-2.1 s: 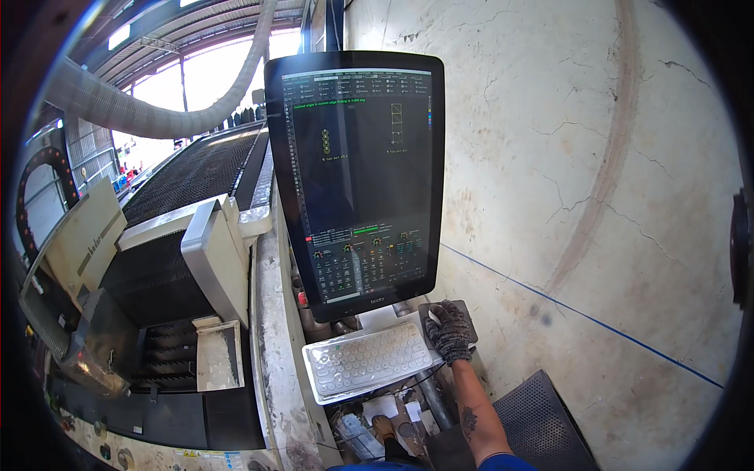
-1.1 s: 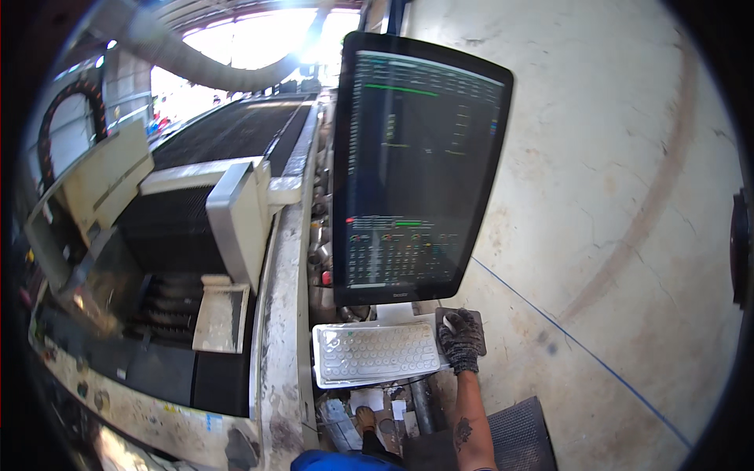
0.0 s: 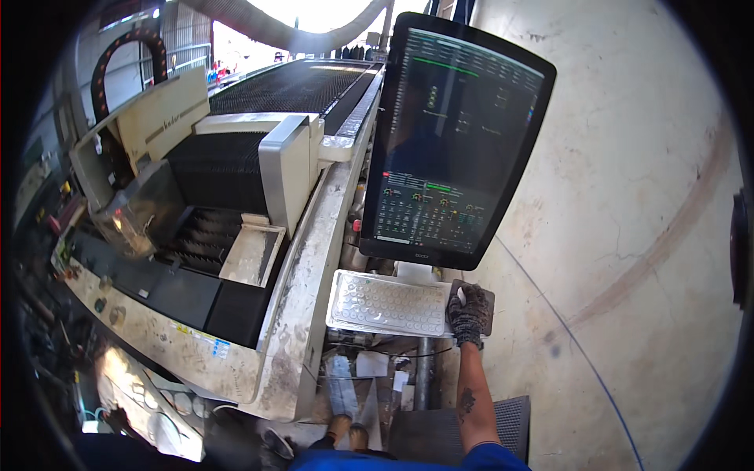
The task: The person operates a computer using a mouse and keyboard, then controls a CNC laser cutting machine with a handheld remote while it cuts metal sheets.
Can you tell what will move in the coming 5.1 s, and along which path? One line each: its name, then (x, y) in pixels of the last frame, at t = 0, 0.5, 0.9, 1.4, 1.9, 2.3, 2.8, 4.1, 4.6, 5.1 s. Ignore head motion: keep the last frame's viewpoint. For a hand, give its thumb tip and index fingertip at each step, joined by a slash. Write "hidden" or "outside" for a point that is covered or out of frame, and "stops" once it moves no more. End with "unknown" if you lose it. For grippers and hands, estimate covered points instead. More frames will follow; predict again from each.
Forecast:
handheld remote control: (278, 444) (283, 454) (281, 449) (177, 420) (183, 453) (190, 400) (229, 389) stops
left hand: (270, 436)/(277, 436) (280, 450)/(282, 444) (276, 445)/(279, 437) (178, 437)/(178, 411) (175, 452)/(186, 446) (182, 400)/(195, 396) (221, 381)/(229, 380) (217, 372)/(226, 374) stops
right hand: (456, 296)/(464, 287) (455, 292)/(462, 286) (462, 294)/(478, 285) (348, 343)/(357, 329) (447, 312)/(461, 302) (454, 293)/(464, 284) (456, 300)/(466, 288) stops

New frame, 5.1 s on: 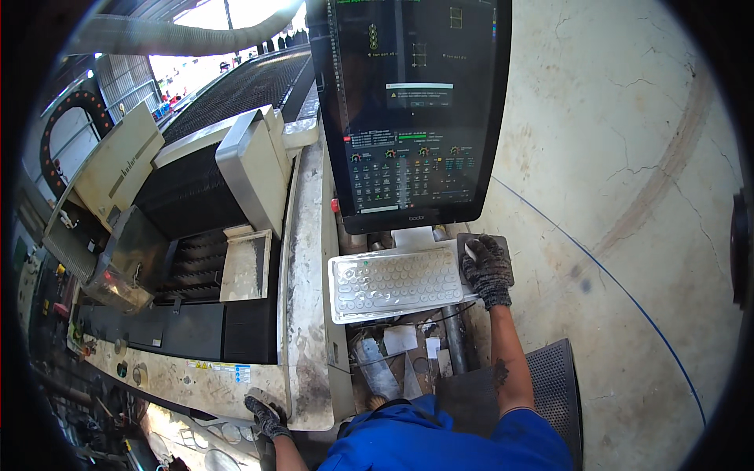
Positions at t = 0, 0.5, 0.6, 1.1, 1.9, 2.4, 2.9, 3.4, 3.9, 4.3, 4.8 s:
left hand: (246, 399)/(261, 400) (247, 398)/(262, 399) (247, 398)/(262, 400) (246, 397)/(263, 399) (258, 395)/(262, 399) (280, 408)/(270, 402) (284, 398)/(258, 386) (269, 394)/(259, 400) (277, 394)/(264, 398) (274, 394)/(257, 397) (276, 386)/(262, 391)

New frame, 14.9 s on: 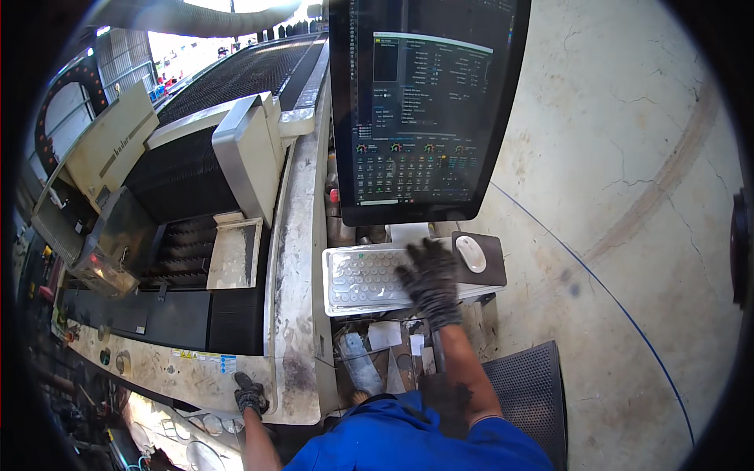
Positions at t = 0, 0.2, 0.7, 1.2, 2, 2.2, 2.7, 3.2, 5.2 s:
handheld remote control: (249, 389) (249, 390) (249, 389) (252, 388) (247, 389) (248, 389) (249, 390) (259, 405) (207, 380)
left hand: (260, 386)/(244, 393) (258, 387)/(244, 393) (259, 386)/(245, 393) (264, 388)/(241, 386) (257, 387)/(243, 391) (258, 387)/(244, 391) (256, 384)/(244, 392) (263, 401)/(259, 399) (213, 382)/(217, 379)
right hand: (401, 270)/(416, 247) (461, 254)/(465, 238) (378, 285)/(383, 260) (366, 286)/(371, 263) (461, 258)/(465, 242) (460, 259)/(464, 243) (462, 257)/(466, 241) (465, 255)/(471, 240) (463, 260)/(473, 245)

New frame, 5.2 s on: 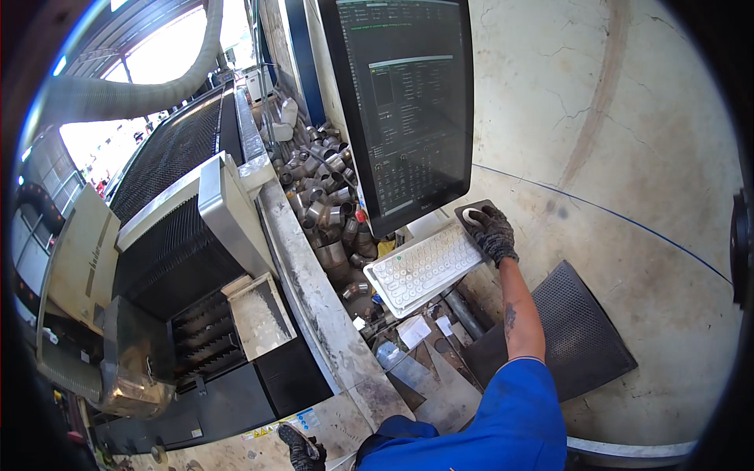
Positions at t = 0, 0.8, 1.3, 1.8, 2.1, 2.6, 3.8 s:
handheld remote control: (298, 442) (313, 442) (301, 433) (247, 457) (173, 454) (145, 435) (153, 442)
left hand: (306, 440)/(306, 436) (319, 441)/(318, 436) (289, 439)/(294, 427) outside outside stops
right hand: (473, 228)/(475, 213) (466, 220)/(468, 206) (313, 387)/(297, 372) (238, 456)/(243, 447) (168, 460)/(177, 444) (139, 438)/(148, 425) (149, 440)/(154, 434)

